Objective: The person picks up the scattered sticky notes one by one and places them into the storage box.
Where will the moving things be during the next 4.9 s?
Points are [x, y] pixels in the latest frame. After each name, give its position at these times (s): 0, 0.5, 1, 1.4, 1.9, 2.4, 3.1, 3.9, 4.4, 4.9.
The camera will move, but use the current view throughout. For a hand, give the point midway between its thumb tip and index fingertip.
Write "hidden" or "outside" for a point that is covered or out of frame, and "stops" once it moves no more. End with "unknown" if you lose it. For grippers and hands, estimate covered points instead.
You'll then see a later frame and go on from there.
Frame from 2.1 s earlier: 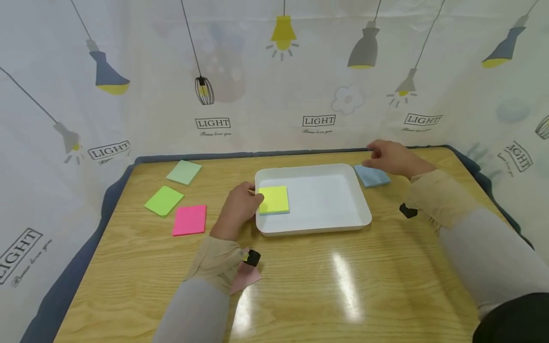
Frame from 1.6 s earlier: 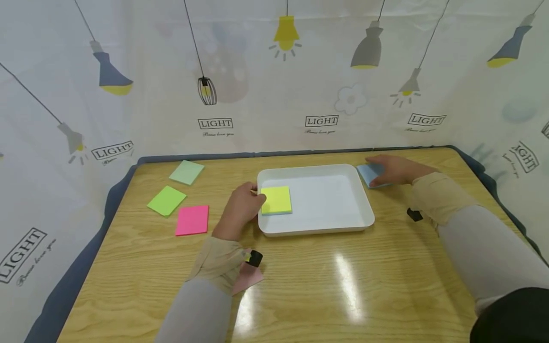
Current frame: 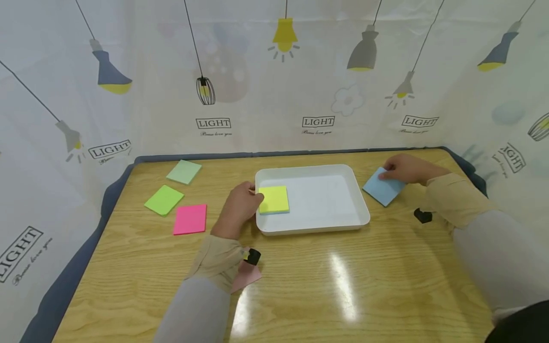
blue sticky note pad: [383, 187] [381, 169] [337, 177] [313, 190] [302, 195] stops
right hand: [377, 174] [377, 159] [338, 166] [317, 179] [310, 183] [310, 185] [311, 187] [343, 162] [354, 176] [352, 184]

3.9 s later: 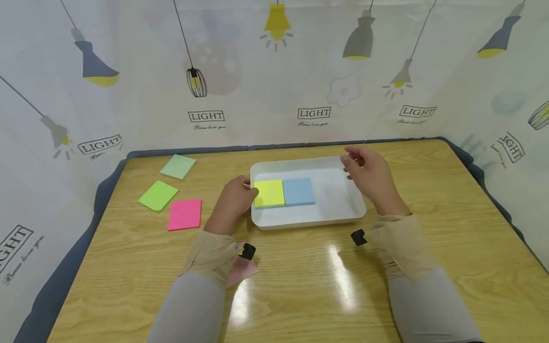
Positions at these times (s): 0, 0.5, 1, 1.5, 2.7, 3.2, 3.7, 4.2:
left hand: [255, 186] [255, 186] [255, 186] [256, 186] [236, 196] [245, 252] [240, 259] [240, 260]
right hand: [339, 155] [351, 169] [348, 177] stops

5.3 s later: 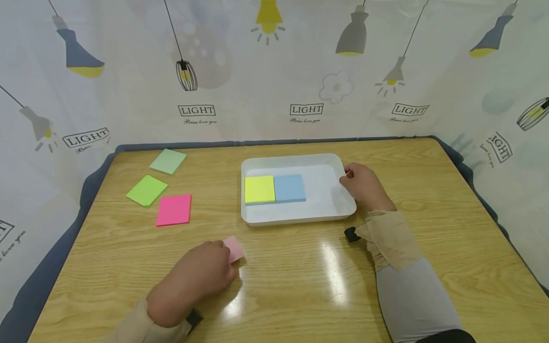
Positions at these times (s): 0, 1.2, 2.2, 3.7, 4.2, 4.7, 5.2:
pale pink sticky note pad: [230, 252] [248, 199] [297, 173] [293, 183] [292, 188] stops
left hand: [227, 264] [239, 187] [286, 172] [291, 192] [288, 189] [281, 176] [225, 170]

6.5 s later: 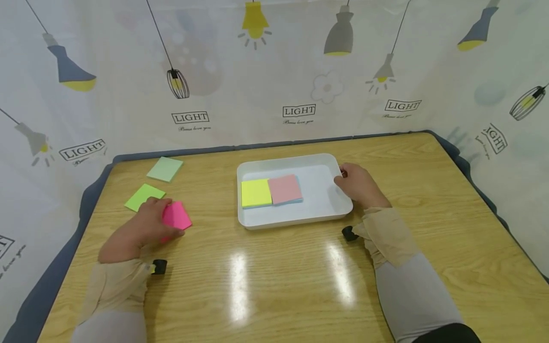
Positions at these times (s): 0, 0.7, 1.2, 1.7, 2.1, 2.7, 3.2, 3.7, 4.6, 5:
hot pink sticky note pad: [175, 217] [173, 220] [177, 192] [218, 175] [277, 163] [312, 173] [316, 182] [323, 186] stops
left hand: [184, 214] [179, 204] [175, 187] [211, 171] [267, 161] [301, 168] [302, 175] [307, 179] [264, 163] [210, 164]

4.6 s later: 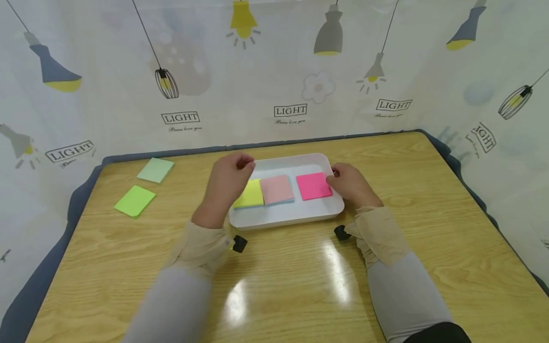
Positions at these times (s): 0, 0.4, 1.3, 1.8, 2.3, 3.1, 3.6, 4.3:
lime green sticky note pad: [135, 200] [135, 200] [140, 199] [137, 198] [138, 198] [141, 207] [140, 203] [152, 183]
left hand: [255, 163] [200, 165] [128, 186] [141, 189] [144, 191] [141, 195] [139, 190] [149, 177]

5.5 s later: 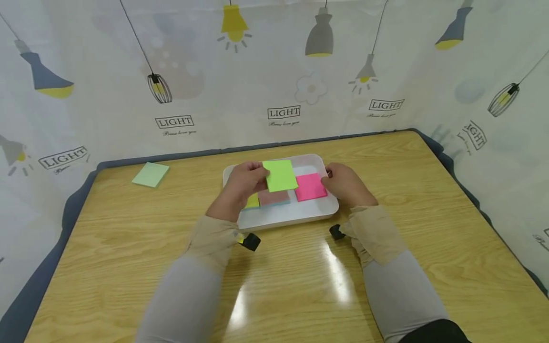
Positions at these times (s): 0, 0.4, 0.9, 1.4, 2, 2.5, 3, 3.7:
lime green sticky note pad: [280, 175] [304, 177] [310, 182] stops
left hand: [269, 170] [295, 173] [299, 175] [295, 174] [279, 161] [206, 149] [156, 163] [161, 175]

